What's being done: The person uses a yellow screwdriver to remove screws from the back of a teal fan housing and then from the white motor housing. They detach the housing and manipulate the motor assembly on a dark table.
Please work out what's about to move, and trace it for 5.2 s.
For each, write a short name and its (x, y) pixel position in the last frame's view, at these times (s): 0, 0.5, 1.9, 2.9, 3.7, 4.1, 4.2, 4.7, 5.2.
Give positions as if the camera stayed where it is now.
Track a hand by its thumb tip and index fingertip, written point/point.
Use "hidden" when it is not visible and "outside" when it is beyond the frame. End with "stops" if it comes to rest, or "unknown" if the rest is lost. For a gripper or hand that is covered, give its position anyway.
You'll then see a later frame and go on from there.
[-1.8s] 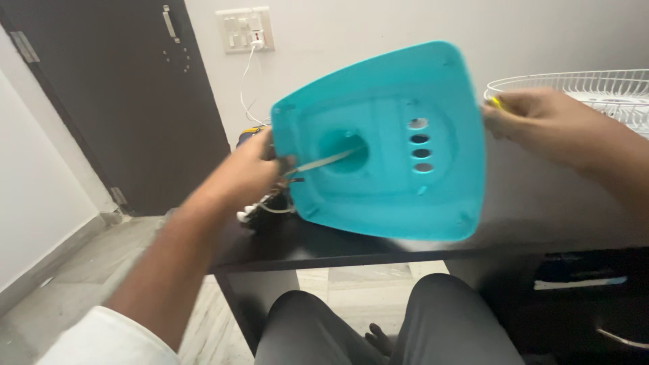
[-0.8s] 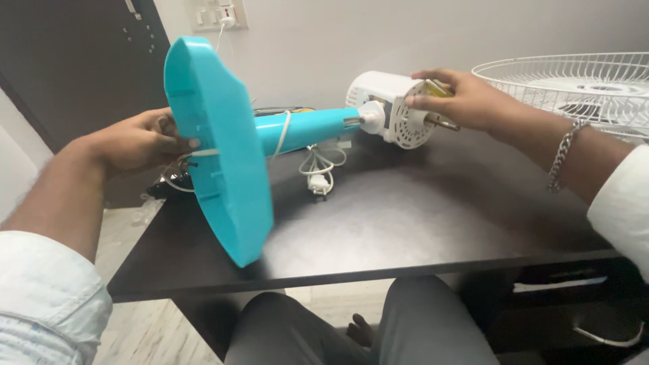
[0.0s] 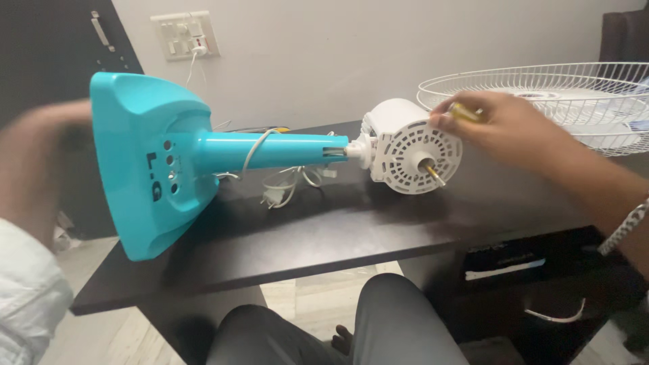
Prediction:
teal table fan body with white motor: (243, 151) (244, 142) (238, 143) (241, 139) (240, 135) stops
yellow screwdriver: (464, 112) (492, 16) (446, 98) (447, 99) (459, 159) (454, 150) (454, 148) (470, 125) (463, 105)
left hand: (125, 108)/(128, 90) (339, 37)/(341, 14) (388, 134)/(371, 120) (426, 129)/(426, 106) (393, 150)/(407, 96) (368, 174)/(411, 97) (367, 171)/(409, 97) (367, 164)/(408, 80) (367, 161)/(410, 70)
right hand: (437, 120)/(444, 107) (491, 2)/(477, 13) (437, 99)/(431, 106) (443, 111)/(433, 106) (448, 154)/(464, 149) (442, 145)/(456, 140) (444, 143)/(454, 136) (450, 124)/(456, 112) (445, 101)/(452, 92)

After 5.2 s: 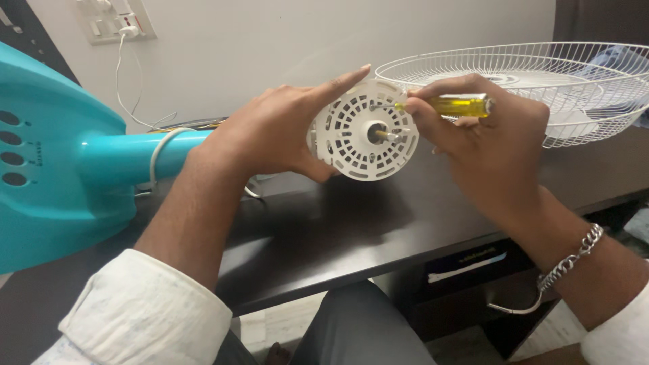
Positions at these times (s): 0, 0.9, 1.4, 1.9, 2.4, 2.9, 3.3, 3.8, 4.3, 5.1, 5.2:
yellow screwdriver: (431, 105) (419, 54) (410, 84) (420, 92) (419, 83) (421, 81) (410, 79) stops
small metal screw: (372, 106) (367, 98) (370, 97) (368, 98) (368, 99) (367, 99) (367, 99) (365, 95) (365, 96) stops
right hand: (410, 102)/(417, 89) (409, 57)/(446, 0) (409, 91)/(416, 48) (425, 86)/(435, 39) (418, 71)/(429, 42) (425, 72)/(450, 7) (411, 77)/(444, 50) (415, 78)/(420, 55) (418, 77)/(419, 40) (413, 79)/(407, 33) (415, 70)/(411, 29)

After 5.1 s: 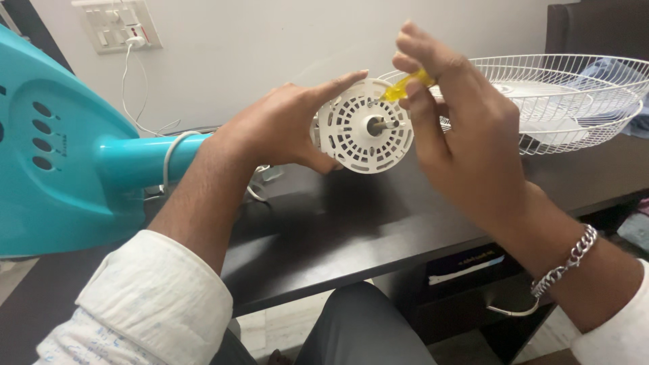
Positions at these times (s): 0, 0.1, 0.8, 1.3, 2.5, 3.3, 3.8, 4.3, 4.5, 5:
yellow screwdriver: (405, 87) (408, 84) (413, 83) (411, 86) (411, 79) (407, 76) (411, 86) (414, 77) (409, 77) (416, 78)
right hand: (413, 86)/(408, 43) (415, 77)/(411, 40) (417, 72)/(415, 43) (421, 83)/(417, 50) (421, 68)/(415, 37) (394, 76)/(408, 35) (413, 75)/(421, 46) (404, 79)/(420, 50) (415, 72)/(425, 26) (415, 73)/(436, 17)

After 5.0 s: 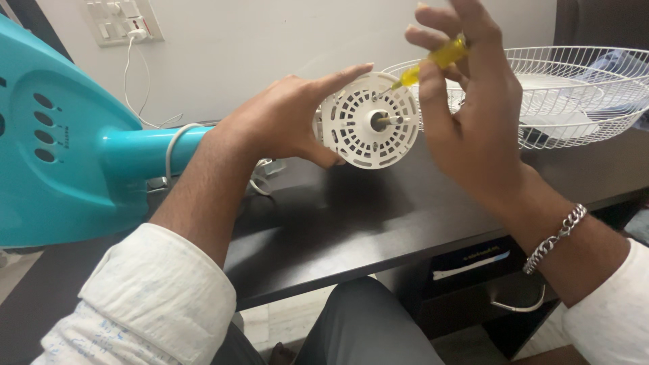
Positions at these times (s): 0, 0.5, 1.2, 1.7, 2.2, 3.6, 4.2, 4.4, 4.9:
yellow screwdriver: (422, 69) (442, 63) (403, 70) (400, 67) (401, 66) (397, 70) stops
right hand: (420, 64)/(443, 5) (443, 62)/(454, 21) (374, 105)/(383, 93) (373, 106)/(378, 87) (378, 105)/(378, 91) (379, 105)/(384, 92) (376, 106)/(387, 90) (382, 107)/(382, 94) (382, 109)/(380, 93)

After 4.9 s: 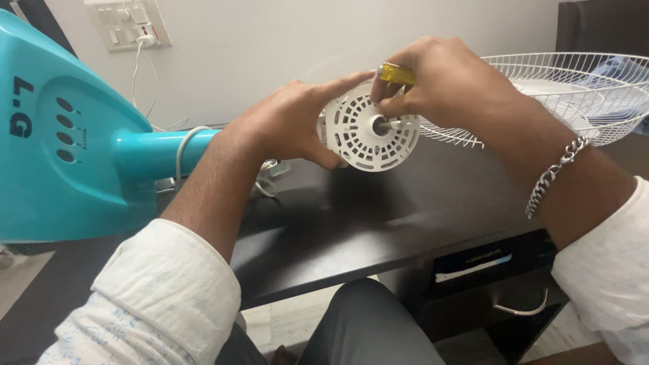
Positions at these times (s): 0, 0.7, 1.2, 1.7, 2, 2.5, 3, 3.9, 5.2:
yellow screwdriver: (398, 75) (394, 72) (457, 66) (457, 152) (457, 149) (465, 147) (492, 138) (463, 145) (428, 119)
small metal screw: hidden hidden (419, 91) (444, 158) stops
right hand: (383, 112)/(381, 97) (381, 108)/(385, 95) (423, 99)/(434, 89) (448, 167)/(456, 155) (445, 163)/(455, 153) (449, 163)/(460, 152) (471, 149)/(475, 150) (433, 136)/(437, 124) (399, 125)/(422, 84)

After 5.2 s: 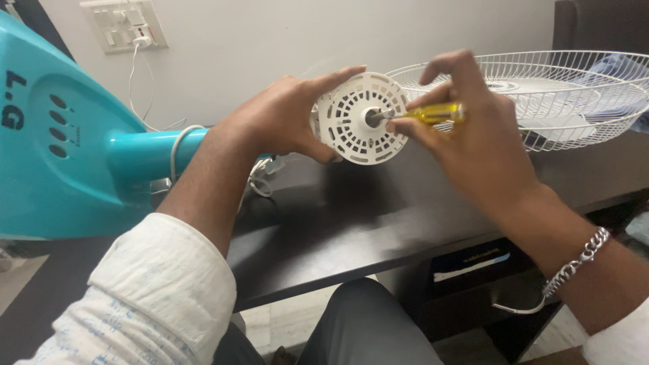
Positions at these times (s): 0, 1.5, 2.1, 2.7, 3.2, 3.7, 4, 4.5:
yellow screwdriver: (426, 115) (418, 113) (416, 113) (432, 93) (440, 105) (432, 109) stops
right hand: (397, 121)/(419, 80) (417, 102)/(420, 66) (454, 104)/(446, 113) (447, 94)/(457, 65) (451, 115)/(467, 100) (441, 114)/(459, 100) (439, 114)/(455, 101) (436, 117)/(457, 103)

